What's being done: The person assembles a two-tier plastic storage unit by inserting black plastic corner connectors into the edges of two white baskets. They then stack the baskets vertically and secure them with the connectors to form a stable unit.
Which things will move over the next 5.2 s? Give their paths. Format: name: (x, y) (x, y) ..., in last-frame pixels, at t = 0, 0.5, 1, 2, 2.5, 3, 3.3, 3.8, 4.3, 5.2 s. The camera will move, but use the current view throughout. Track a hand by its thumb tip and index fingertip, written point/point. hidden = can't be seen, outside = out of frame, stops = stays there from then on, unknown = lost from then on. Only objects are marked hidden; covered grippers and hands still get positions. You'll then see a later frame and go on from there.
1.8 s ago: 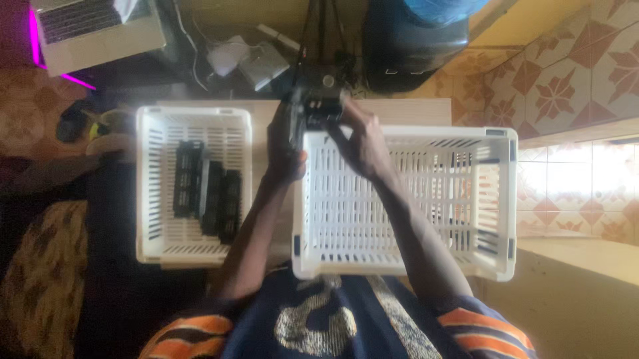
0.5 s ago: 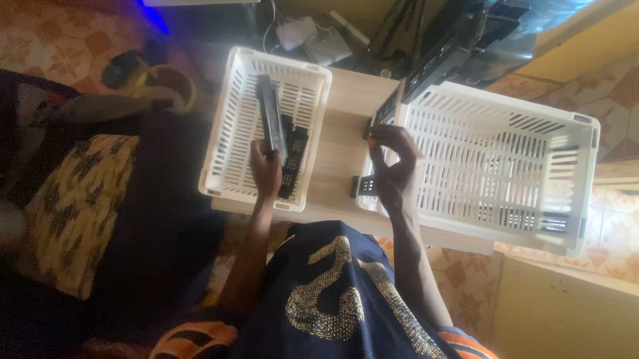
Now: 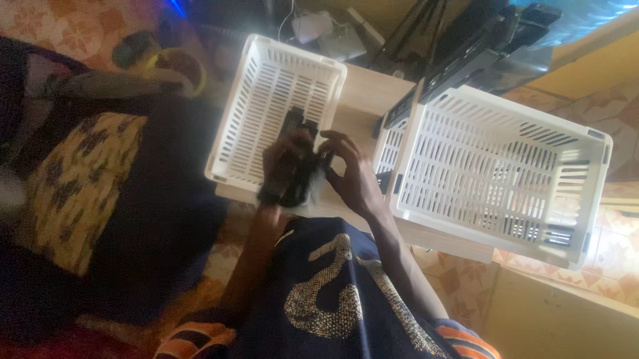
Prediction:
black L-shaped corner connector: (295, 175) (388, 182) (587, 191) outside outside outside (637, 141) (580, 156) (603, 126) (620, 149)
left hand: (307, 154)/(302, 152) (348, 147)/(345, 142) (476, 226)/(486, 210) (564, 166)/(555, 162) outside outside outside outside outside (339, 162)/(344, 162)
right hand: (322, 168)/(318, 147) (367, 182)/(382, 141) (496, 205)/(520, 162) outside (544, 173)/(550, 161) (557, 167)/(569, 150) (534, 167)/(530, 157) (491, 176)/(493, 168) (534, 146)/(551, 130) (384, 174)/(389, 170)

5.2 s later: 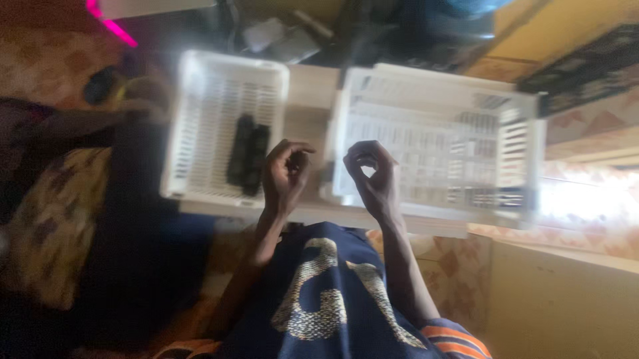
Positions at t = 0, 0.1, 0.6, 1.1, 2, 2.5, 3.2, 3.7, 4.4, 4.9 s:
flat black slotted connector: (241, 150) (241, 150) (246, 145) (228, 153) (298, 150) (302, 159) (325, 177) (327, 162) (351, 168) (351, 168)
flat black slotted connector: (257, 160) (257, 160) (257, 160) (257, 160) (257, 160) (257, 160) (257, 160) (257, 160) (267, 156) (275, 173)
left hand: (304, 155)/(310, 153) (279, 158)/(280, 154) (254, 158)/(234, 151) (246, 157)/(248, 147) (320, 144)/(326, 118) (295, 152)/(304, 144) (325, 175)/(319, 168) (331, 173)/(325, 159) (275, 161)/(257, 155) (274, 162)/(287, 155)
right hand: (346, 157)/(350, 152) (330, 165)/(333, 159) (332, 178)/(336, 169) (307, 199)/(308, 189) (373, 202)/(364, 201) (386, 187)/(377, 189) (371, 199)/(366, 196) (347, 187)/(340, 187) (354, 186)/(350, 186) (306, 205)/(305, 199)

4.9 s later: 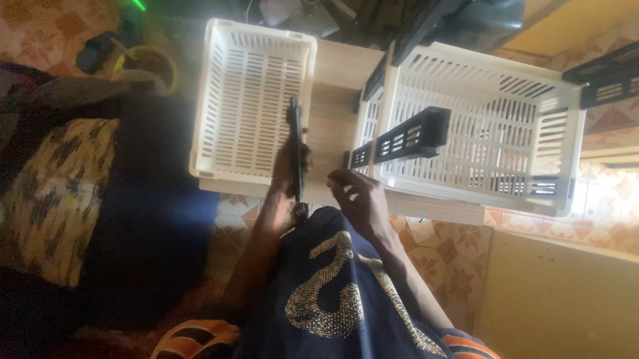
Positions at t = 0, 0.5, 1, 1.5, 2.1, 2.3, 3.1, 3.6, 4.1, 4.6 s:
white slotted plastic basket: (253, 103) (253, 103) (253, 103) (253, 103) (253, 103) (253, 103) (253, 103) (253, 103) (253, 103) (231, 103)
flat black slotted connector: (297, 150) (333, 170) (443, 219) outside outside outside outside (625, 228) (615, 193) (619, 174)
left hand: (294, 138)/(306, 132) (325, 165)/(330, 156) (329, 194)/(326, 196) (501, 236)/(506, 212) (536, 235)/(559, 176) (524, 239)/(535, 174) (524, 247)/(547, 186) (530, 244)/(549, 176) (416, 225)/(411, 223) (248, 166)/(241, 173)
right hand: (332, 182)/(330, 176) (317, 195)/(334, 156) (432, 227)/(421, 207) outside outside outside (617, 234)/(595, 219) (592, 210)/(584, 198) (577, 176)/(606, 174) (479, 227)/(511, 223)

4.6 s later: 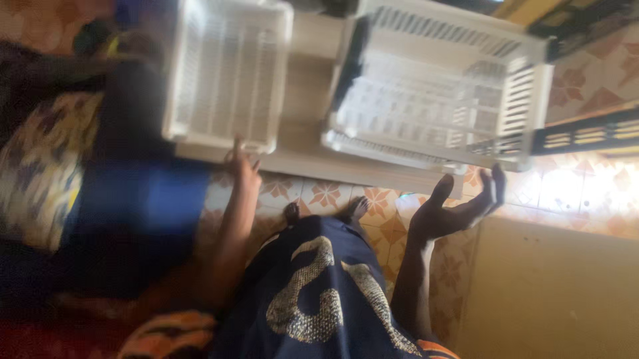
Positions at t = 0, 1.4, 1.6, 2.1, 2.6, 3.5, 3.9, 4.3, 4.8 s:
white slotted plastic basket: (228, 76) (261, 191) (314, 196) (405, 182) (528, 123) (549, 10) (525, 14) outside (521, 30)
left hand: (241, 139)/(236, 148) (210, 224)/(206, 217) (235, 223)/(228, 213) (272, 229)/(262, 209) (279, 194)/(285, 136) (384, 26)/outside outside outside outside
right hand: (453, 176)/(484, 172) (357, 214)/(362, 206) (392, 235)/(397, 232) (496, 267)/(532, 259) outside outside (627, 67)/outside (390, 13)/outside outside

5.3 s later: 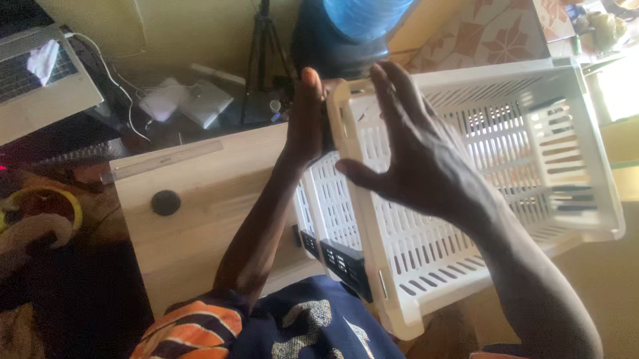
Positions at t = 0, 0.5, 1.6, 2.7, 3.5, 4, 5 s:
white slotted plastic basket: (469, 184) (473, 190) (456, 185) (313, 138) (340, 5) (315, 51) (321, 103)
two-tier white basket rack: (332, 209) (332, 209) (332, 209) (336, 221) (339, 171) (339, 183) (322, 232)
black L-shaped corner connector: (327, 120) (328, 136) hidden hidden hidden (245, 164) (253, 252)
flat black slotted connector: (346, 267) (346, 267) hidden hidden hidden (199, 199) (361, 215)
flat black slotted connector: hidden hidden (502, 168) hidden (438, 58) (426, 93) hidden
left hand: (303, 76)/(338, 90) (339, 99)/(344, 88) (409, 280)/(399, 257) (241, 258)/(240, 239) (214, 216)/(208, 187) (233, 236)/(240, 208) (368, 263)/(367, 260)
right hand: (343, 177)/(380, 69) (342, 180)/(383, 82) (582, 206)/(590, 192) (422, 209)/(426, 191) (463, 149)/(442, 132) (437, 161)/(434, 143) (380, 259)/(377, 230)

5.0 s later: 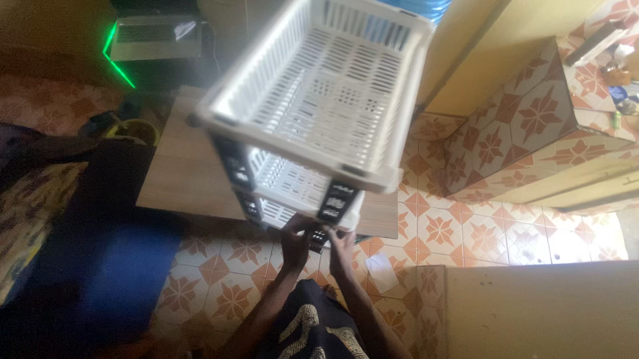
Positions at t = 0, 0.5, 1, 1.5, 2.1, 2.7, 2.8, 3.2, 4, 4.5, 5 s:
white slotted plastic basket: (324, 90) (345, 75) (359, 50) (321, 46) (266, 60) (297, 69) (301, 78) (313, 81) (290, 61) (260, 81) (317, 85)
two-tier white basket rack: (295, 189) (321, 190) (329, 177) (333, 170) (262, 148) (281, 164) (282, 170) (299, 180) (298, 162) (314, 157) (282, 178)
black L-shaped corner connector: (234, 163) (258, 157) (279, 129) (281, 154) (314, 168) (355, 175) (364, 183) (399, 183) (388, 117) (366, 64) hidden
black L-shaped corner connector: (419, 75) hidden hidden hidden (175, 108) (189, 113) (191, 118) (205, 141) (210, 145) (272, 191) (329, 195)
flat black slotted connector: (337, 201) (374, 188) (399, 152) (392, 126) (377, 96) hidden hidden hidden hidden hidden hidden
flat black slotted connector: hidden hidden hidden hidden hidden hidden hidden hidden hidden (192, 157) (230, 147)
left hand: (315, 223)/(317, 225) (267, 194)/(239, 178) (278, 176)/(278, 164) (294, 195)/(277, 170) (338, 212)/(320, 194) (267, 184)/(238, 174) (206, 166)/(192, 160) (204, 168)/(208, 160) (212, 175)/(213, 156) (285, 209)/(241, 194) (329, 236)/(293, 199)
right hand: (327, 226)/(344, 218) (359, 223)/(365, 210) (381, 201)/(378, 198) (382, 181)/(399, 171) (313, 209)/(348, 173) (335, 205)/(354, 180) (341, 213)/(357, 190) (370, 217)/(381, 202) (367, 164)/(372, 157) (282, 205)/(308, 168) (312, 211)/(348, 178)

